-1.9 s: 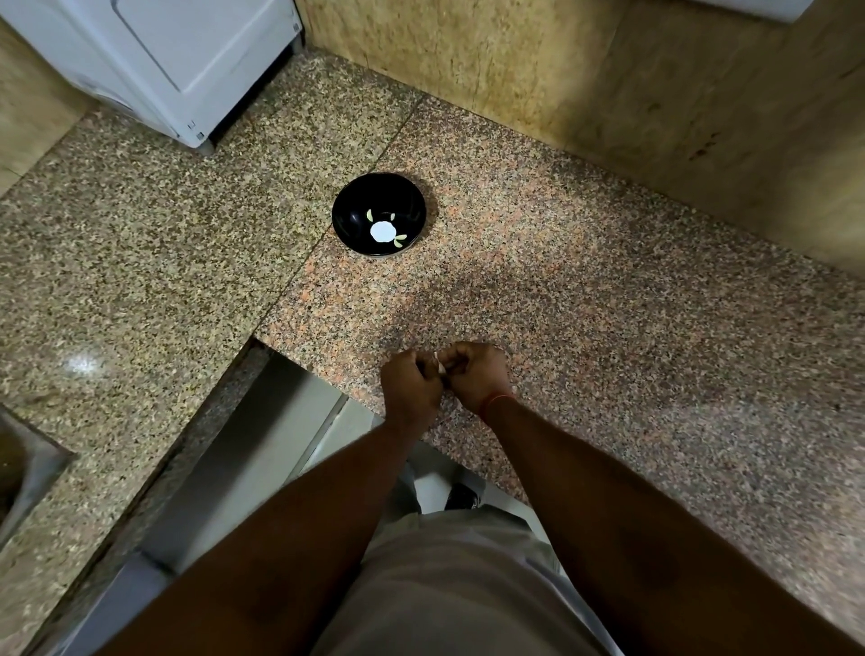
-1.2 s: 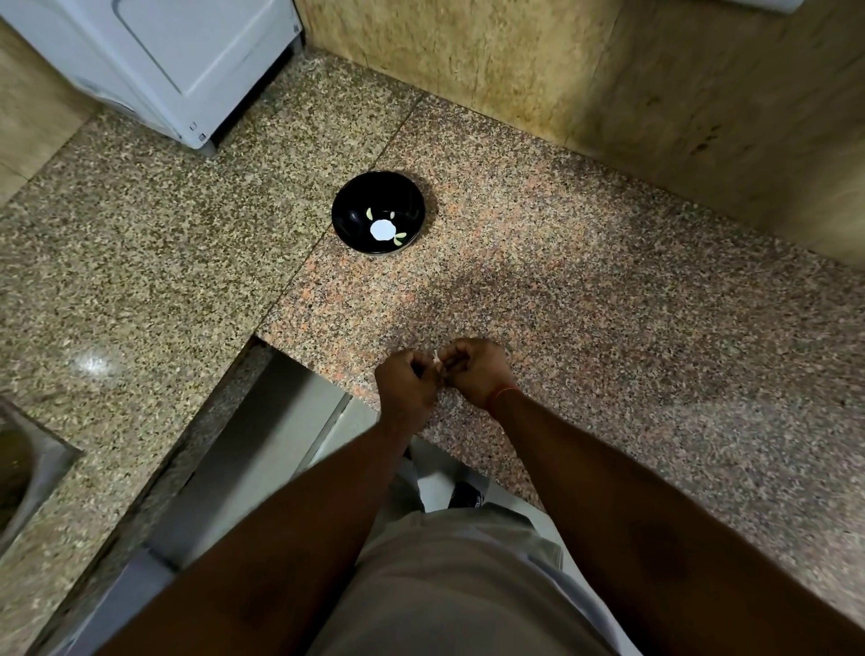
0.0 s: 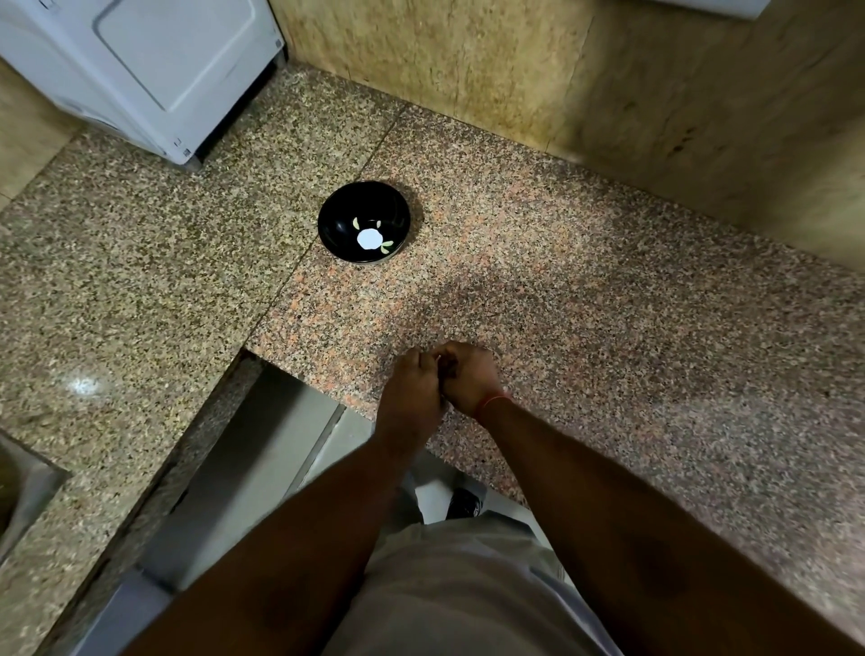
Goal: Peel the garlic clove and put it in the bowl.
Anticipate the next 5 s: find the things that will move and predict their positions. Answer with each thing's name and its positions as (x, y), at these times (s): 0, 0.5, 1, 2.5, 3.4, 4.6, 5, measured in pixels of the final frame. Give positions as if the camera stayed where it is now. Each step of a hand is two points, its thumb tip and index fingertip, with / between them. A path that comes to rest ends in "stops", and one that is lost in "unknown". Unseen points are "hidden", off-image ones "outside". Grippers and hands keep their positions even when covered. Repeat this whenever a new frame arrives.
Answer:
partial garlic bulb: (442, 363) (443, 364) (441, 367) (473, 340) stops
garlic clove: hidden hidden hidden (451, 383) (467, 388) (462, 400) (463, 397)
left hand: (430, 390)/(428, 366) (432, 389)/(437, 383) (424, 384)/(429, 376) (437, 388)/(448, 395) (458, 393)/(460, 403) (455, 400)/(451, 404) (455, 401)/(449, 404)
right hand: (447, 370)/(432, 364) (447, 375)/(436, 370) (444, 378)/(439, 372) (465, 387)/(459, 370) (476, 394)/(474, 393) (483, 397)/(472, 407) (485, 398)/(471, 403)

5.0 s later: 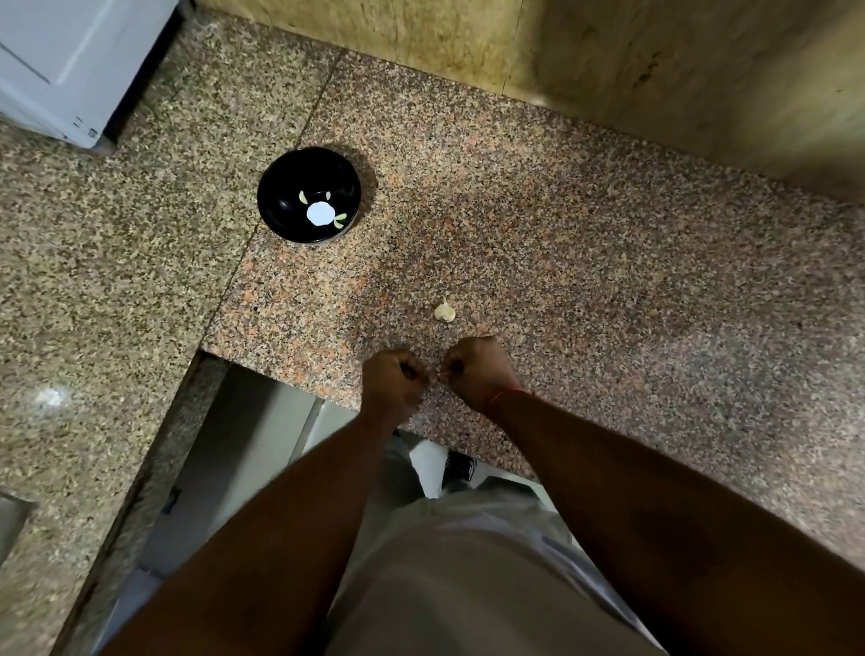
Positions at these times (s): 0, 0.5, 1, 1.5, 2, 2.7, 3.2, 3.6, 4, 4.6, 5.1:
garlic clove: (439, 373) (440, 369) (442, 374) (443, 379) (438, 365) (444, 354) (440, 362) (443, 363) (441, 361) stops
left hand: (432, 378)/(426, 382) (428, 377)/(432, 375) (433, 373)/(430, 388) (434, 376)/(430, 389) (428, 363)/(429, 372) (415, 366)/(419, 374) (433, 368)/(434, 372) (434, 366)/(431, 381) (435, 365)/(431, 383) (429, 363)/(426, 374) (423, 361)/(421, 370)
right hand: (462, 372)/(449, 379) (455, 372)/(452, 377) (451, 375)/(446, 373) (449, 383)/(446, 378) (444, 369)/(441, 364) (450, 361)/(443, 353) (446, 373)/(448, 362) (446, 372)/(447, 363) (443, 373)/(447, 364) (444, 369)/(444, 362) (446, 359)/(443, 351)

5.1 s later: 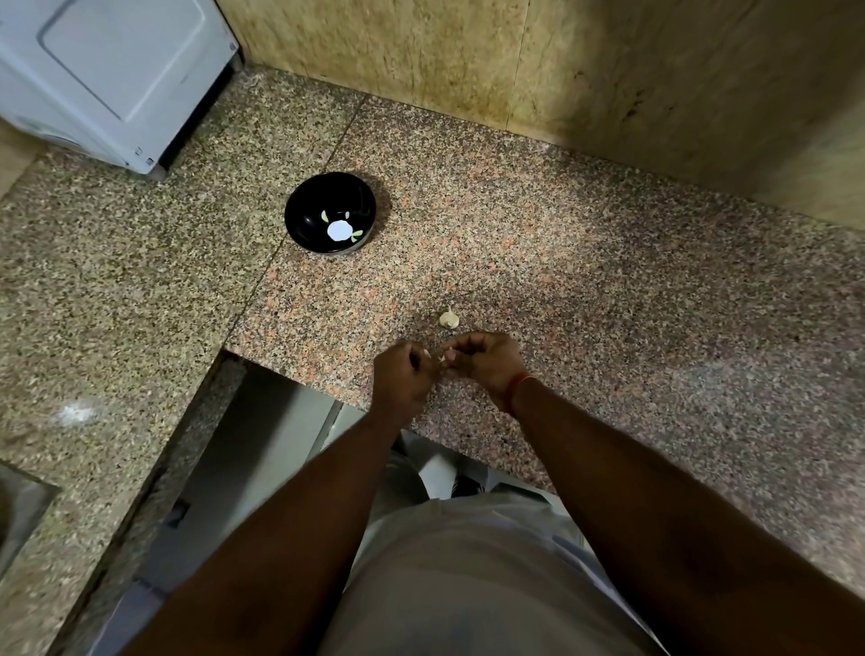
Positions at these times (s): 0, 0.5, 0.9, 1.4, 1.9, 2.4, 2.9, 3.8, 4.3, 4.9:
left hand: (426, 361)/(424, 369) (430, 370)/(431, 378) (444, 366)/(440, 376) (449, 365)/(441, 380) (450, 364)/(445, 376) (452, 366)/(448, 374) (424, 365)/(426, 374) (442, 366)/(442, 365) (436, 361)/(439, 363) (427, 358)/(424, 370)
right hand: (448, 361)/(446, 352) (450, 365)/(450, 356) (450, 365)/(451, 357) (456, 363)/(457, 357) (456, 362)/(456, 357) (454, 364)/(455, 354) (464, 370)/(459, 356) (451, 370)/(448, 356) (452, 369)/(446, 356) (453, 362)/(450, 351)

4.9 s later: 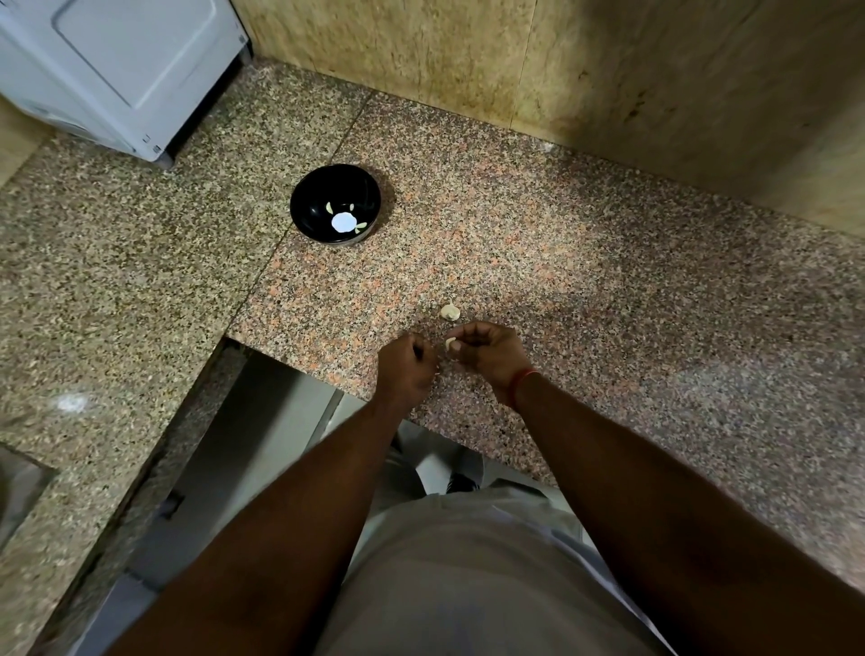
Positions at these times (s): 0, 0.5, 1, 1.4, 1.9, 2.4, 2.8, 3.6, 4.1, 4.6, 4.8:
garlic clove: (450, 344) (451, 349) (448, 351) (446, 353) (449, 352) (449, 344) (454, 343) (455, 344) (474, 325) stops
left hand: (427, 349)/(425, 360) (434, 354)/(440, 353) (446, 354)/(441, 365) (448, 353)/(435, 371) (447, 352)/(438, 365) (449, 351)/(440, 362) (430, 346)/(429, 360) (447, 352)/(447, 360) (417, 358)/(425, 362) (410, 382)/(419, 375) (402, 386)/(411, 385)
right hand: (454, 352)/(451, 342) (458, 357)/(454, 347) (454, 356)/(456, 350) (450, 359)/(455, 355) (455, 358)/(454, 352) (453, 354)/(452, 345) (460, 350)/(456, 337) (461, 353)/(458, 343) (483, 333)/(484, 325) (452, 374)/(435, 357) (449, 370)/(425, 368)

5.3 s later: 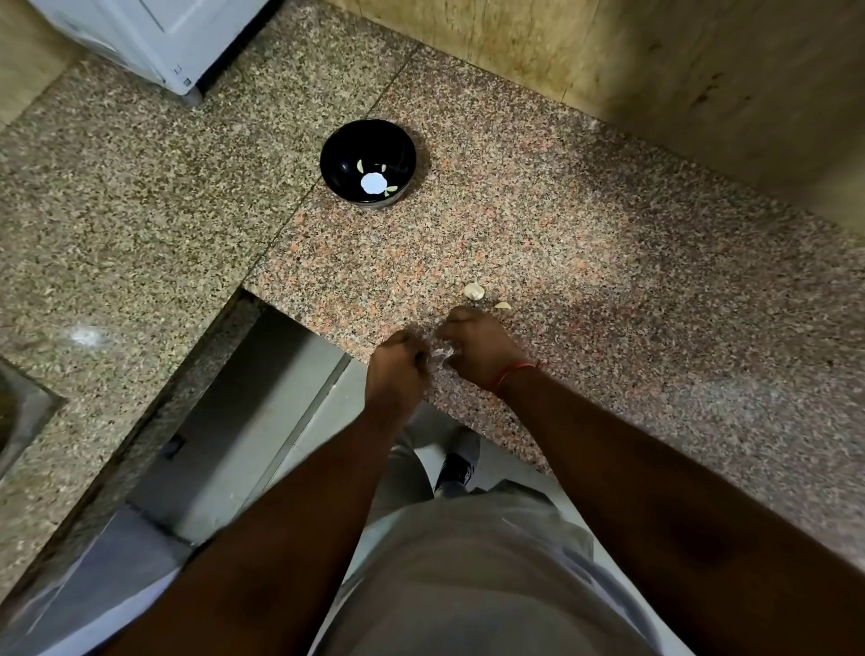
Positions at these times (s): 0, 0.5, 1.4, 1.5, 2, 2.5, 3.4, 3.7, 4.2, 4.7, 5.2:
garlic peel scraps: (441, 353) (428, 351) hidden hidden hidden (420, 386) (183, 594) (173, 625) (209, 593) (201, 614) hidden
left hand: (416, 359)/(426, 358) (412, 358)/(420, 356) (397, 363)/(407, 363) (396, 362)/(406, 362) (405, 363)/(409, 368) (395, 388)/(399, 396) (163, 638)/(166, 636) (169, 635)/(163, 637) (201, 602)/(205, 593) (183, 622)/(184, 613) (178, 627)/(182, 613)
right hand: (449, 362)/(437, 340) (442, 358)/(433, 360) (463, 323)/(429, 321) (466, 328)/(433, 329) (465, 366)/(448, 368) (442, 394)/(431, 395) (165, 623)/(156, 619) (181, 613)/(170, 614) (201, 592)/(198, 593) (195, 616)/(179, 611) (208, 621)/(197, 616)

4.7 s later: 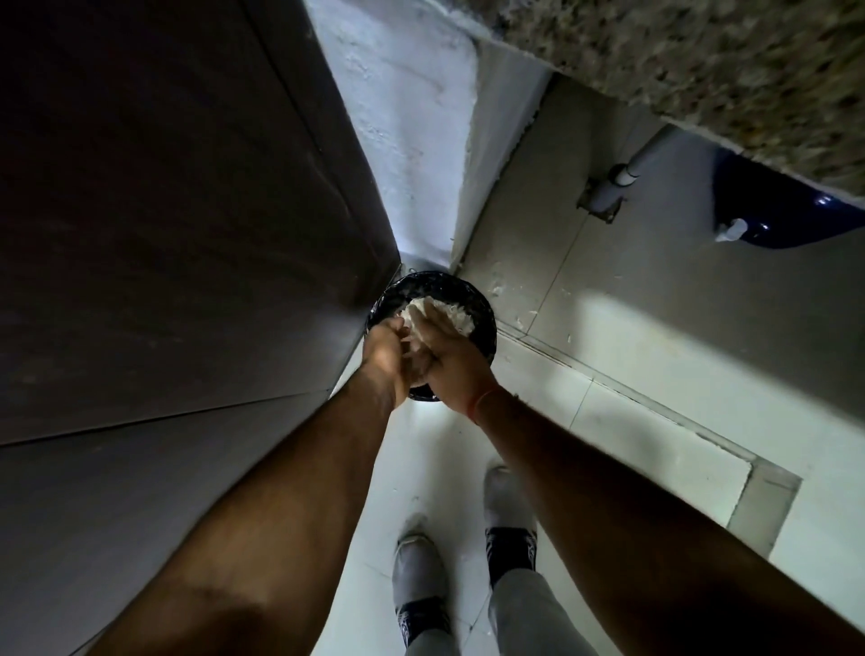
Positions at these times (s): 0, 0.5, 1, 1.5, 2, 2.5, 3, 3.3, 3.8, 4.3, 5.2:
left hand: (405, 326)/(421, 326) (403, 325)/(425, 326) (436, 349)/(424, 350) unknown
right hand: (417, 347)/(416, 310) (412, 374)/(409, 341) (461, 377)/(459, 320) unknown

